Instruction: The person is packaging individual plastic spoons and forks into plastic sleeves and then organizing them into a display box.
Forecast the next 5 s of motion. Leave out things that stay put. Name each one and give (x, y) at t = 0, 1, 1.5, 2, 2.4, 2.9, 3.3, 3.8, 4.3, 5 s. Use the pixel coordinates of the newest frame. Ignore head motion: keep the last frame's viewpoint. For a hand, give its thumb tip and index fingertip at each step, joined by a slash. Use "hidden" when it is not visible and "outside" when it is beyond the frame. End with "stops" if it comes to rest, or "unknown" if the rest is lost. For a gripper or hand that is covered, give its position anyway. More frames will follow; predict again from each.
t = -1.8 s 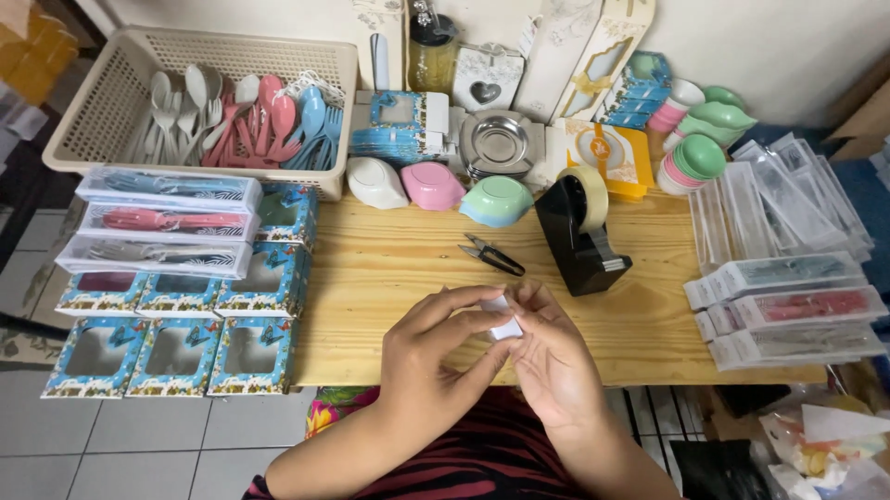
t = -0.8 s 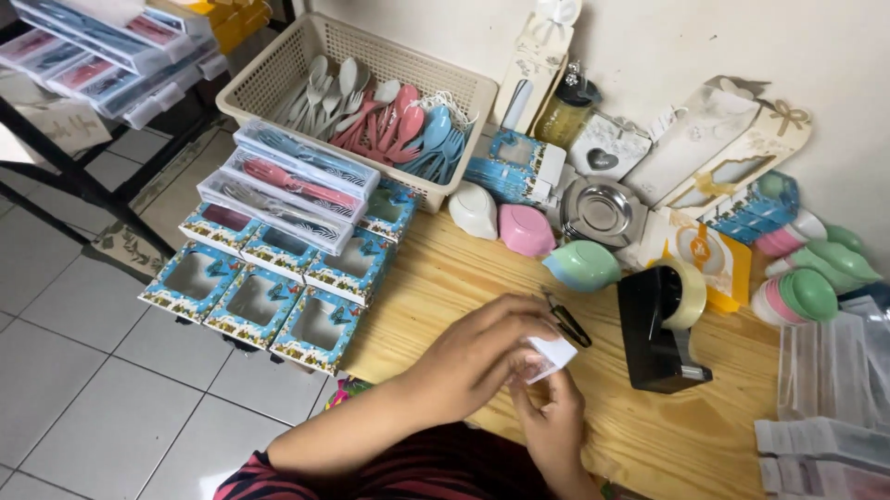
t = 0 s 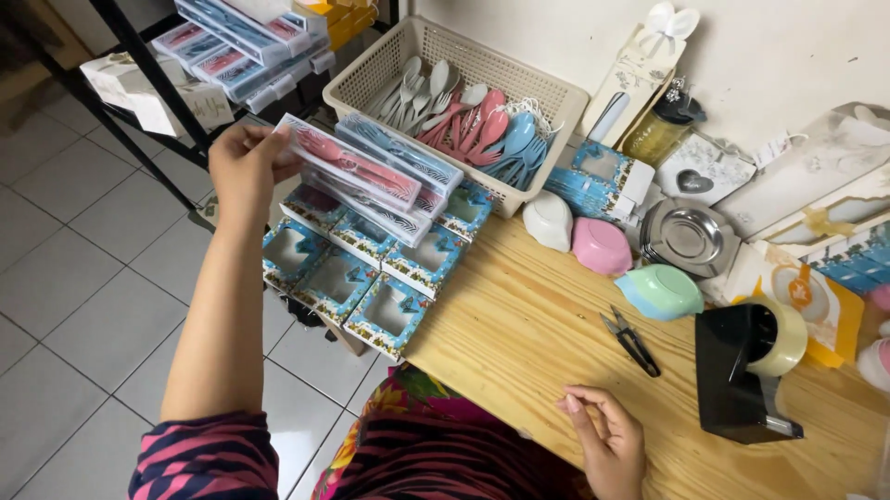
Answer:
clear box of pink cutlery: (349, 162) (388, 167) (395, 165) stops
empty clear plastic sleeve box: outside outside outside outside outside outside outside outside (730, 353) (654, 259)
left hand: (284, 125)/(279, 142) (339, 139)/(325, 153) (414, 181)/(389, 152) (643, 436)/(598, 421) (614, 413)/(601, 412) (608, 422)/(593, 420) (609, 428)/(594, 426) (644, 434)/(644, 429) (744, 357)/(731, 279) (658, 247)/(604, 207)
right hand: (572, 401)/(563, 391) (575, 404)/(563, 396) (573, 403)/(562, 406) (691, 472)/(657, 449) outside (888, 446)/outside outside outside (756, 419)/(768, 361) (699, 320)/(737, 310)

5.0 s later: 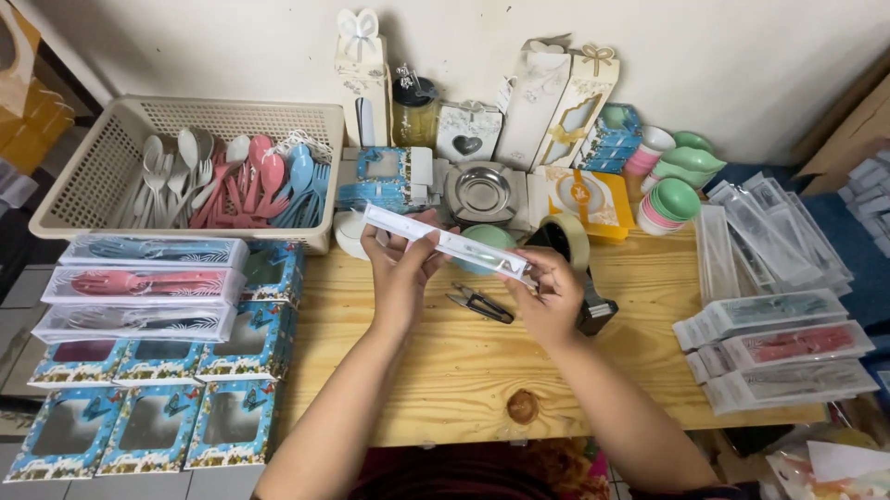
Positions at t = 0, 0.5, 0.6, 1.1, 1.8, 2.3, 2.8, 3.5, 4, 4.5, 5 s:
empty clear plastic sleeve box: (448, 243) (476, 241) (483, 245) (503, 289) (512, 305) (518, 297) (426, 251) (483, 323) (487, 345) (481, 356) (479, 371)
left hand: (436, 237)/(387, 219) (392, 223)/(366, 207) (392, 227)/(372, 206) (511, 312)/(518, 291) (494, 313)/(496, 312) (505, 315)/(502, 301) (375, 232)/(308, 215) (505, 306)/(504, 256) (506, 310)/(508, 265) (501, 289)/(504, 253) (489, 272)/(486, 278)
right hand: (504, 275)/(523, 252) (533, 265)/(572, 235) (537, 267)/(592, 234) (510, 307)/(538, 295) (529, 326)/(578, 297) (506, 329)/(547, 294) (481, 310)/(508, 238) (520, 280)/(548, 246) (524, 271)/(531, 263) (513, 280)/(515, 273) (499, 289)/(489, 286)

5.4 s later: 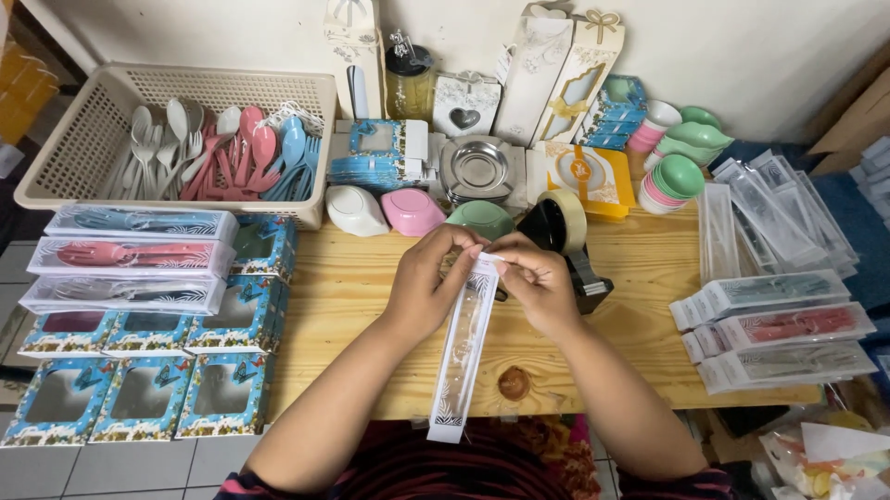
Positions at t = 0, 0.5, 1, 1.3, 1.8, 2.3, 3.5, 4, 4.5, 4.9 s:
left hand: (479, 246)/(474, 252) (480, 248)/(475, 254) (485, 251)/(479, 256) (486, 250)/(480, 256) (475, 244)/(471, 249) (487, 260)/(484, 256) (482, 258)/(487, 251) (482, 259)/(485, 263) stops

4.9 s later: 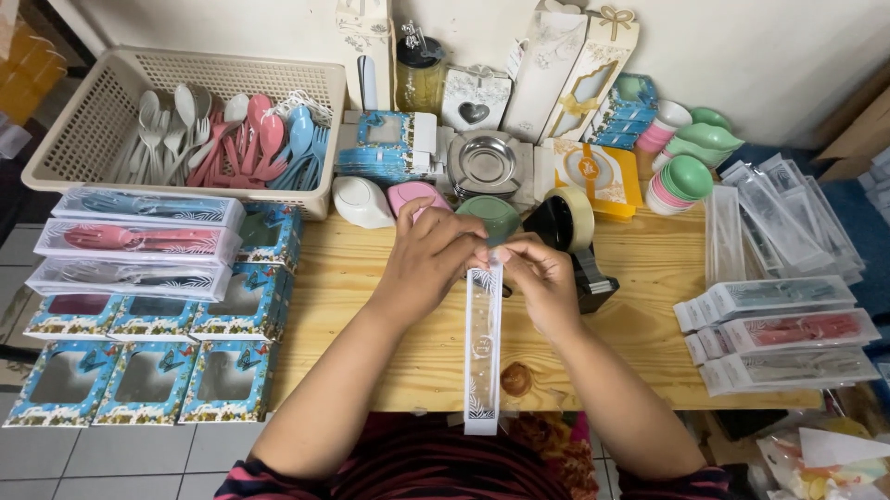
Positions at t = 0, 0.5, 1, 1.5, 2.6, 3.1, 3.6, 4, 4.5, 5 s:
empty clear plastic sleeve box: (483, 346) (488, 345) (503, 328) (503, 334) (499, 343) (493, 371) (505, 339) (497, 319) (494, 300) (498, 316)
left hand: (489, 260)/(478, 252) (492, 267)/(499, 252) (480, 261)/(481, 259) (433, 413)/(425, 404) (423, 409)/(422, 402) (419, 400)/(406, 392) (463, 252)/(442, 231) (502, 261)/(473, 224) (490, 246)/(462, 215) (498, 256)/(486, 222)
right hand: (497, 254)/(489, 259) (498, 254)/(493, 258) (518, 236)/(507, 239) (518, 241)/(510, 241) (516, 251)/(504, 247) (527, 312)/(523, 300) (549, 260)/(537, 247) (533, 231)/(521, 220) (529, 225)/(544, 203) (513, 232)/(517, 229)

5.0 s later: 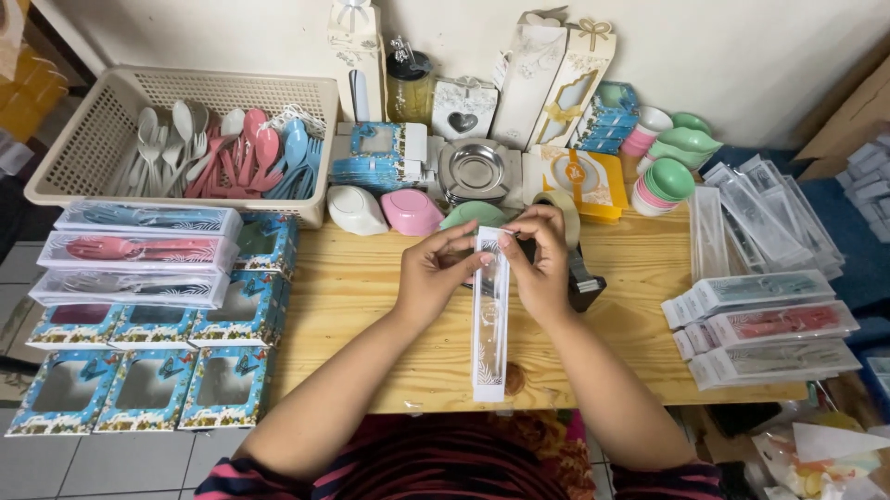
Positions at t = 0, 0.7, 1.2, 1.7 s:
left hand: (489, 256)/(477, 224) (490, 254)/(485, 233) (475, 245)/(471, 226) (472, 244)/(476, 226)

